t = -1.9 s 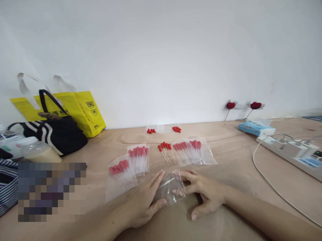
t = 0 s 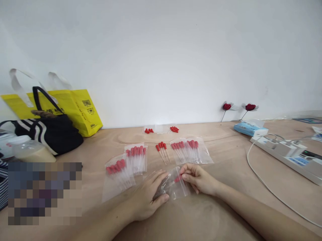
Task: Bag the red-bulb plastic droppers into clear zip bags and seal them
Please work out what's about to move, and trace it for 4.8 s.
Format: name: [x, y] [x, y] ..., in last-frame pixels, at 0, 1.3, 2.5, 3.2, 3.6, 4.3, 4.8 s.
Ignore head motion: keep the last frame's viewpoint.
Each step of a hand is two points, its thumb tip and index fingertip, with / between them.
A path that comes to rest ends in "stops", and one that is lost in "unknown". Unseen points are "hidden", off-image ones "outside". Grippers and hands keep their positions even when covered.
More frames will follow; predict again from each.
red-bulb plastic dropper: [172, 182] [165, 183] stops
red-bulb plastic dropper: [167, 153] [180, 148] [170, 177] [165, 180] stops
red-bulb plastic dropper: [165, 151] [165, 151] [165, 151] [165, 151] [165, 151] [165, 152] [195, 161]
left hand: [167, 196]/[170, 175] [150, 195]/[159, 181] [153, 199]/[158, 177] [152, 199]/[158, 178] [152, 201]/[158, 180] [153, 202]/[159, 183] [153, 201]/[159, 180]
right hand: [180, 177]/[182, 177] [180, 138]/[179, 138] [177, 181]/[178, 178] [180, 171]/[182, 173] [161, 140]/[161, 140] [160, 143]/[161, 143] [200, 146]/[198, 151]

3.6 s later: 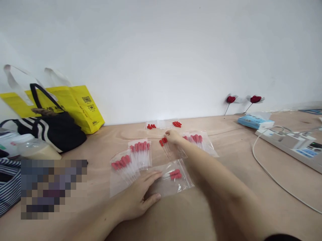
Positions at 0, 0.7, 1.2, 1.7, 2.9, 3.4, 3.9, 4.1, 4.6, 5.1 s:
red-bulb plastic dropper: [168, 147] [168, 148] [200, 156] [198, 167] [174, 184] [172, 182] stops
red-bulb plastic dropper: [166, 148] [166, 148] [166, 148] [166, 148] [166, 148] [166, 148] [177, 140] [197, 154] [191, 158] [175, 170]
right hand: [163, 136]/[164, 136] [163, 139]/[164, 139] [205, 141]/[203, 145] [204, 153]/[201, 156] [183, 182]/[189, 177] [174, 145]/[174, 147] [174, 133]/[175, 130] [200, 141]/[200, 141] [196, 148]/[198, 149] [183, 168]/[183, 165]

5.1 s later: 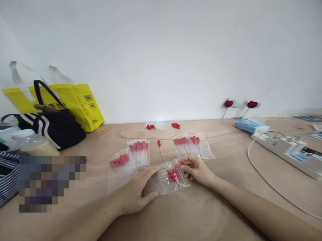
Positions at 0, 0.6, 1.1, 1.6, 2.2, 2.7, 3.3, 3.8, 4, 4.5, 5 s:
clear zip bag: [169, 178] [168, 178] [169, 178] [168, 177] [168, 176] [169, 174] [168, 175] [168, 176] [168, 177] [175, 178] [172, 161]
red-bulb plastic dropper: [161, 150] [161, 150] [161, 150] [162, 144] [198, 160] [188, 168] [178, 177] [176, 181] [175, 183] [175, 186] hidden
left hand: [156, 193]/[161, 169] [156, 193]/[160, 169] [155, 194]/[160, 172] [154, 188]/[161, 174] [155, 187]/[161, 171] [157, 189]/[161, 171] [157, 189]/[162, 171] [157, 191]/[162, 171] [157, 192]/[162, 170] [162, 185]/[174, 180] [173, 173]/[173, 164]
right hand: [179, 167]/[180, 165] [176, 165]/[175, 167] [172, 149]/[172, 149] [164, 136]/[163, 130] [200, 153]/[202, 151] [197, 162]/[196, 162] [185, 175]/[181, 176] [187, 183]/[183, 183] [186, 183]/[183, 182] [192, 180]/[194, 180] [192, 168]/[188, 162]

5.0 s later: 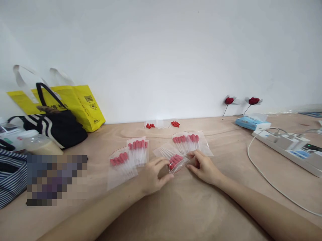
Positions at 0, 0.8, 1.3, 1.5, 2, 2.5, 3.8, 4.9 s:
clear zip bag: [170, 159] [166, 149] [165, 148] [165, 148] [166, 148] stops
left hand: [170, 171]/[171, 162] [162, 161]/[160, 164] [159, 159]/[159, 163] [157, 157]/[157, 162] [160, 158]/[163, 157] [161, 159]/[163, 159] [163, 157]/[165, 157] [161, 160]/[163, 160]
right hand: [190, 166]/[186, 160] [169, 159]/[168, 155] [171, 160]/[171, 156] [177, 158]/[176, 157] [177, 155]/[178, 158] [177, 158]/[176, 159] [176, 156]/[174, 159] [174, 157]/[174, 159]

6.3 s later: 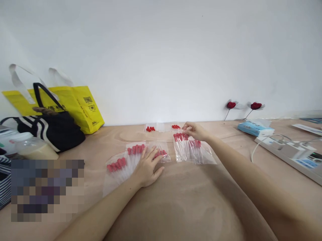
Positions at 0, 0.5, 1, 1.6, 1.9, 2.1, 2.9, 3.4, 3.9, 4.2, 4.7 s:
zip bag filled with red droppers: [183, 146] [182, 164] [180, 162] [180, 163] [179, 162] [179, 162] [180, 161] [179, 161] [179, 151] [177, 148] [184, 158]
left hand: [162, 167]/[164, 157] [170, 175]/[171, 160] [174, 176]/[178, 174] [171, 172]/[172, 174] [171, 171]/[171, 174] [175, 171]/[176, 172] [174, 170]/[175, 172] [169, 169]/[168, 171] [166, 164]/[167, 155] [166, 162]/[167, 154] [175, 168]/[178, 168]
right hand: [182, 131]/[184, 132] [191, 173]/[187, 174] [193, 169]/[191, 171] [197, 175]/[194, 173] [195, 174]/[193, 173] [192, 172]/[190, 172] [192, 172]/[191, 173] [194, 171]/[193, 172] [192, 157]/[194, 161] [188, 150]/[189, 153] [197, 162]/[197, 164]

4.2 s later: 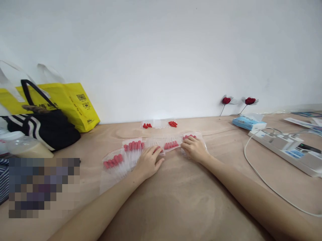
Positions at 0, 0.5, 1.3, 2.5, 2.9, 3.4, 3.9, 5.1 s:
zip bag filled with red droppers: [172, 143] [178, 153] [177, 153] [177, 145] [168, 142] stops
zip bag filled with red droppers: [193, 143] [193, 143] [193, 143] [193, 143] [193, 143] [194, 145] [187, 145] [187, 151]
left hand: [162, 158]/[163, 150] [170, 162]/[173, 163] [170, 164]/[171, 166] [162, 156]/[161, 146] [164, 156]/[161, 142] [164, 157]/[165, 146] [182, 158]/[178, 148] [168, 158]/[174, 153]
right hand: [184, 146]/[184, 149] [192, 156]/[192, 159] [175, 164]/[176, 166] [183, 152]/[185, 156] [175, 145]/[179, 146] [194, 132]/[199, 135] [190, 131]/[193, 134] [185, 151]/[181, 148]

